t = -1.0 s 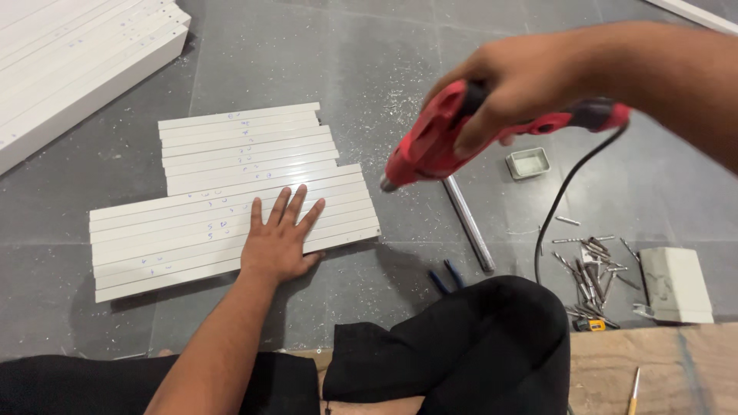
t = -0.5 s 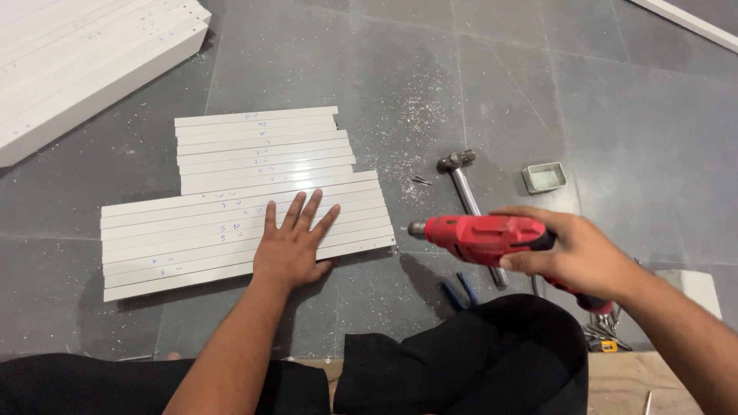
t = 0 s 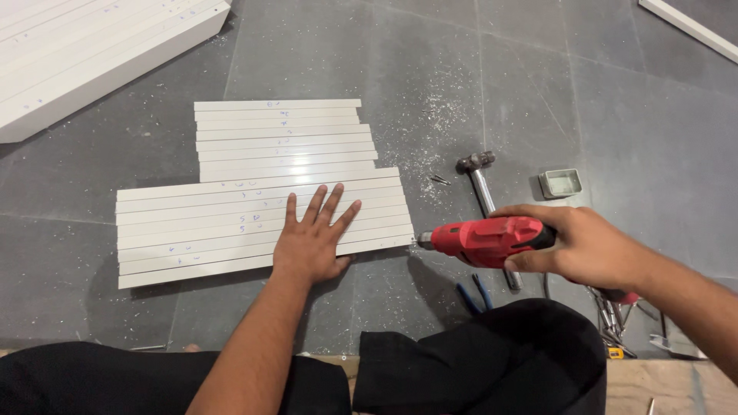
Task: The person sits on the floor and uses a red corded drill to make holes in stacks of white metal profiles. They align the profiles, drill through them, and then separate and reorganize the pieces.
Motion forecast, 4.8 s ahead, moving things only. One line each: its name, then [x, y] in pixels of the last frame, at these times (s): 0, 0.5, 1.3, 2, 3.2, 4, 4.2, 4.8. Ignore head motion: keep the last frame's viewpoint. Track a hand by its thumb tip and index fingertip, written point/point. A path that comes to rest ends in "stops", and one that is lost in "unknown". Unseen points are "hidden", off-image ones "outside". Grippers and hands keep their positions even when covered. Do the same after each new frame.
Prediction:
red corded drill: [505, 242] [513, 228] [522, 201] [500, 219] [498, 222] [504, 230] stops
right hand: [498, 267]/[493, 217] [505, 242]/[501, 204] [507, 195]/[517, 190] [489, 240]/[481, 194] [495, 241]/[485, 200] [495, 252]/[488, 204] stops

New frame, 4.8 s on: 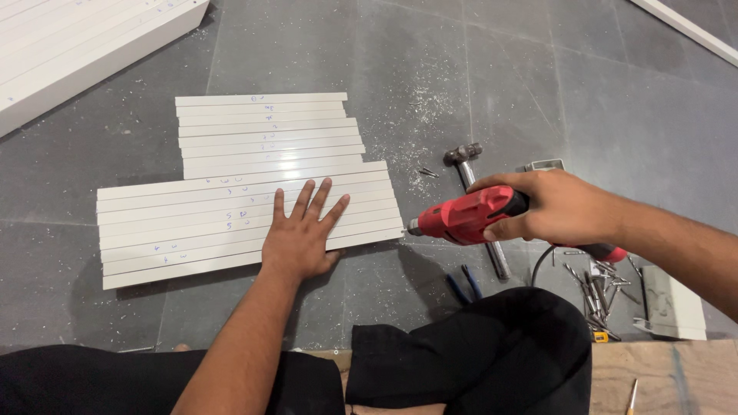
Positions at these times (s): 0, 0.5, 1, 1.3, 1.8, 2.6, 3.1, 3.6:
red corded drill: [487, 216] [479, 214] [474, 213] [488, 216] [490, 213] [520, 215] [506, 211] [502, 208]
right hand: [481, 239]/[473, 193] [473, 239]/[463, 190] [465, 238]/[461, 191] [473, 233]/[472, 197] [483, 228]/[479, 194] [506, 232]/[507, 197] [502, 230]/[502, 186] [497, 219]/[514, 187]

